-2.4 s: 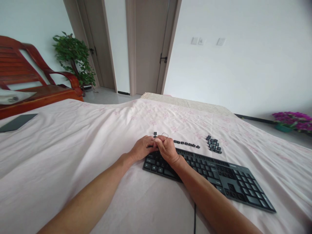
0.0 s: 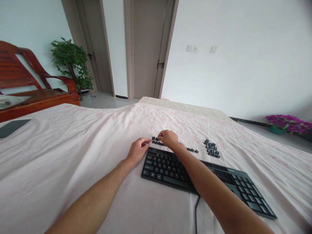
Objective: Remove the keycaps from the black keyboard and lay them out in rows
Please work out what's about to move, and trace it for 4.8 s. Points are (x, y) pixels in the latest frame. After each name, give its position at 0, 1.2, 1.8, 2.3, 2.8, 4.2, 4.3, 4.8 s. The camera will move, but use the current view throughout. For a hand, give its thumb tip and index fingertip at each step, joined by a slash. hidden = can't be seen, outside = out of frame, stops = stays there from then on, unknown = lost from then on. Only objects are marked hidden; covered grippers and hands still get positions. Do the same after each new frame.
black keycap: hidden hidden hidden hidden hidden (161, 151) (163, 142) (161, 140)
left hand: (149, 144)/(152, 141) (154, 149)/(156, 150) (156, 151)/(156, 153) (160, 155)/(159, 156) (160, 155)/(158, 157) (149, 145)/(154, 144) stops
right hand: (160, 138)/(159, 138) (158, 143)/(155, 149) (156, 144)/(155, 152) (158, 146)/(157, 153) (154, 155)/(154, 156) (161, 150)/(161, 149) (164, 142)/(164, 142) (163, 139)/(162, 138)

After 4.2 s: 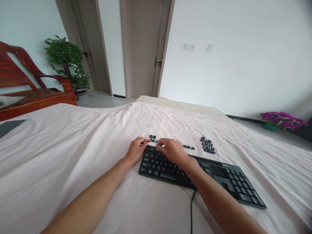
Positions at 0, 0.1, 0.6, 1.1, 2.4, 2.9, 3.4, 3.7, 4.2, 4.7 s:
wire keycap puller: hidden hidden hidden hidden (160, 141) (161, 144) (161, 148) (162, 150) (161, 146) (160, 143)
black keycap: (157, 148) (159, 140) (158, 137) stops
left hand: (147, 143)/(151, 141) (147, 143)/(151, 141) (147, 143)/(152, 141) (147, 143)/(152, 142) (157, 153)/(159, 152) (159, 154)/(158, 154) (161, 152)/(160, 154) (159, 155)/(161, 151) (157, 151)/(159, 149) (156, 147)/(156, 141)
right hand: (158, 147)/(158, 147) (161, 139)/(161, 140) (161, 136)/(160, 136) (160, 129)/(161, 134) (156, 140)/(158, 150) (157, 143)/(158, 152) (163, 146)/(160, 153) (167, 142)/(162, 151) (165, 137)/(160, 137) (159, 145)/(156, 145)

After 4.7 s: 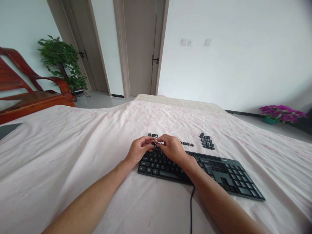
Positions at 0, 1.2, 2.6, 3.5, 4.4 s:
black keycap: (154, 144) (152, 144) (155, 143) (160, 136) (161, 137)
left hand: (154, 145)/(154, 139) (154, 146)/(154, 134) (155, 143)/(154, 142) (147, 139)/(149, 139) (148, 141)/(149, 141)
right hand: (157, 143)/(154, 143) (156, 143)/(158, 146) (157, 143)/(157, 142) (163, 135)/(161, 135) (239, 157)/(236, 159)

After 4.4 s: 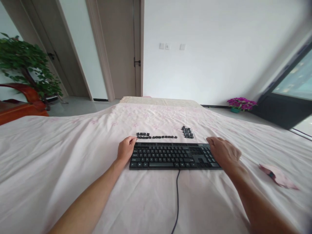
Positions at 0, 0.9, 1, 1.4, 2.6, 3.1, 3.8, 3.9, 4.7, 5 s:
black keyboard: (175, 157) (176, 157) (177, 157) (176, 157) (182, 154) stops
wire keycap puller: hidden (219, 153) (219, 153) (218, 153) (206, 140) (163, 134) (158, 134) (158, 134) (158, 139) (158, 141)
left hand: (137, 139)/(138, 140) (137, 140)/(140, 139) (137, 140)/(140, 139) (136, 139)/(139, 139) (147, 136)/(149, 137) (149, 140)/(153, 139) (152, 140)/(153, 144) (152, 141)/(152, 144) (158, 146)/(155, 148) (156, 147)/(156, 141)
right hand: (209, 139)/(208, 142) (219, 151)/(222, 158) (218, 151)/(222, 158) (217, 151)/(220, 156) (206, 132)/(200, 136) (162, 129)/(159, 134) (153, 136)/(153, 144) (153, 138)/(153, 145) (160, 139)/(158, 145) (161, 138)/(158, 142)

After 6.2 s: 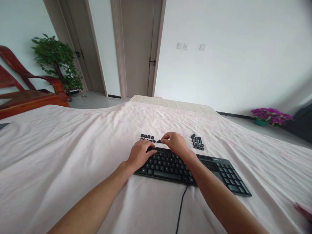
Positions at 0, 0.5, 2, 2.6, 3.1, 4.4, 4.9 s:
black keycap: hidden hidden hidden hidden hidden (162, 148) (160, 138)
left hand: (156, 151)/(155, 149) (154, 149)/(154, 150) (159, 156)/(162, 152) (161, 155)/(161, 152) (164, 153)/(165, 154) (149, 145)/(153, 142) (150, 146)/(154, 144)
right hand: (163, 141)/(163, 142) (158, 137)/(159, 137) (161, 144)/(161, 149) (160, 146)/(160, 151) (164, 145)/(163, 152) (164, 147)/(165, 147) (161, 136)/(163, 137)

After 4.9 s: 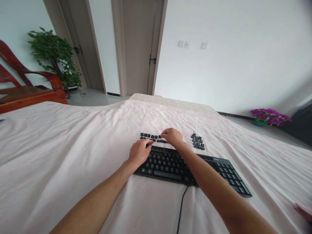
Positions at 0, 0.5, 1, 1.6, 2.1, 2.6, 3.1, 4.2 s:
left hand: (150, 145)/(154, 143) (150, 146)/(154, 143) (152, 147)/(156, 145) (160, 153)/(164, 152) (163, 155)/(166, 153) (169, 152)/(167, 156) (160, 151)/(165, 150) (157, 149)/(164, 150)
right hand: (162, 135)/(163, 136) (161, 137)/(163, 137) (174, 129)/(171, 137) (166, 143)/(165, 151) (168, 143)/(166, 151) (171, 144)/(168, 152) (171, 136)/(169, 141) (166, 137)/(167, 137)

